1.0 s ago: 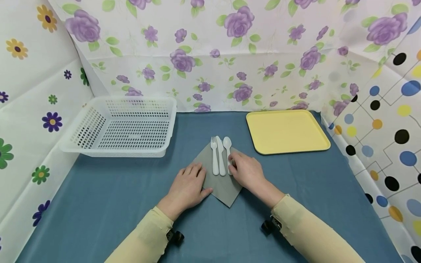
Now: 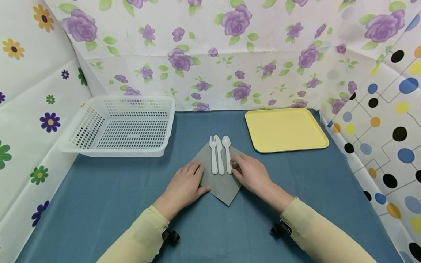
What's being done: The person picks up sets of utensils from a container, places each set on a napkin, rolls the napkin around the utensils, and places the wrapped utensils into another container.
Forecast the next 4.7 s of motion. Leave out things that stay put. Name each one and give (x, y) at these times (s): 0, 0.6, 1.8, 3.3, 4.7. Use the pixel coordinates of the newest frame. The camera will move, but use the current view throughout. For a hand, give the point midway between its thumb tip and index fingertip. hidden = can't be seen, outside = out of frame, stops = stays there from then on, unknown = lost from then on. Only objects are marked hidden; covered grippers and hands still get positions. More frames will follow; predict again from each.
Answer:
left hand: (205, 176) (208, 181) (209, 189) stops
right hand: (229, 166) (229, 170) (232, 189) stops

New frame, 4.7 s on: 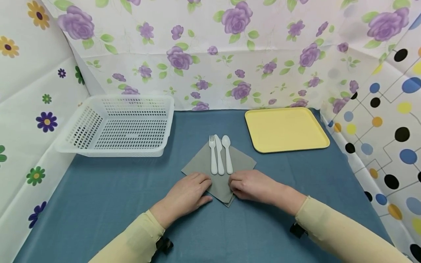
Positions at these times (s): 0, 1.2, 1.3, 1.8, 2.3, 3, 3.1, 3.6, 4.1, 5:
gray napkin: (219, 173) (219, 173) (219, 172) (219, 167) (220, 167) (220, 162) stops
left hand: (209, 189) (210, 190) (211, 190) (211, 181) (209, 176) (204, 169) (204, 168) (203, 165) stops
right hand: (231, 190) (229, 190) (229, 190) (229, 184) (233, 178) (235, 168) (235, 168) (234, 165) (234, 163) (225, 161)

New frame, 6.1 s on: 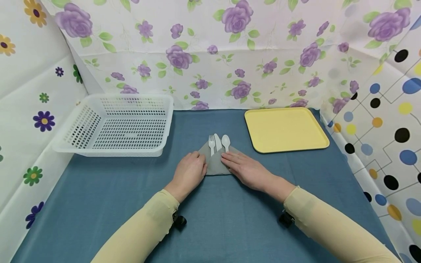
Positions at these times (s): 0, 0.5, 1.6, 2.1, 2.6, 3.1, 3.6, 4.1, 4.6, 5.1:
left hand: (203, 164) (213, 163) (224, 178) (227, 177) stops
right hand: (223, 165) (223, 165) (227, 164) (228, 164) (235, 166) (241, 168) (246, 164) stops

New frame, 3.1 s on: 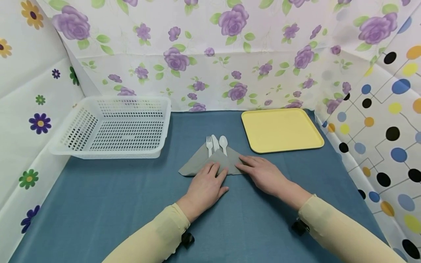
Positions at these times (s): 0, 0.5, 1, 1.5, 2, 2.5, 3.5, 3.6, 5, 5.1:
right hand: (239, 168) (244, 164) (243, 164) (243, 165) (242, 166) (244, 170) (240, 172) (239, 171) (224, 168) (223, 168)

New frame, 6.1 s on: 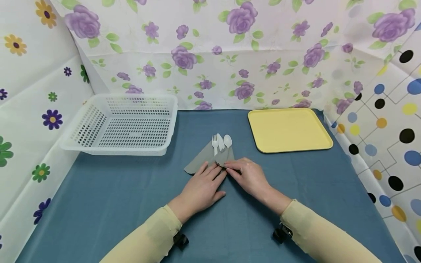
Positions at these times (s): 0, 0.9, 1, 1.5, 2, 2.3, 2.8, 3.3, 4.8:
right hand: (222, 166) (222, 170) (222, 170) (229, 167) (226, 160) (227, 158) (227, 164) (224, 174) (222, 178)

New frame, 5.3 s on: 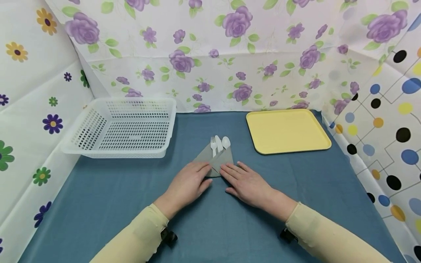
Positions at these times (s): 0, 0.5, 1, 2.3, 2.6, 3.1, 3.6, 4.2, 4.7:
left hand: (209, 172) (198, 164) (196, 162) (190, 172) (192, 170) (194, 170) (194, 175) (200, 171) (203, 170)

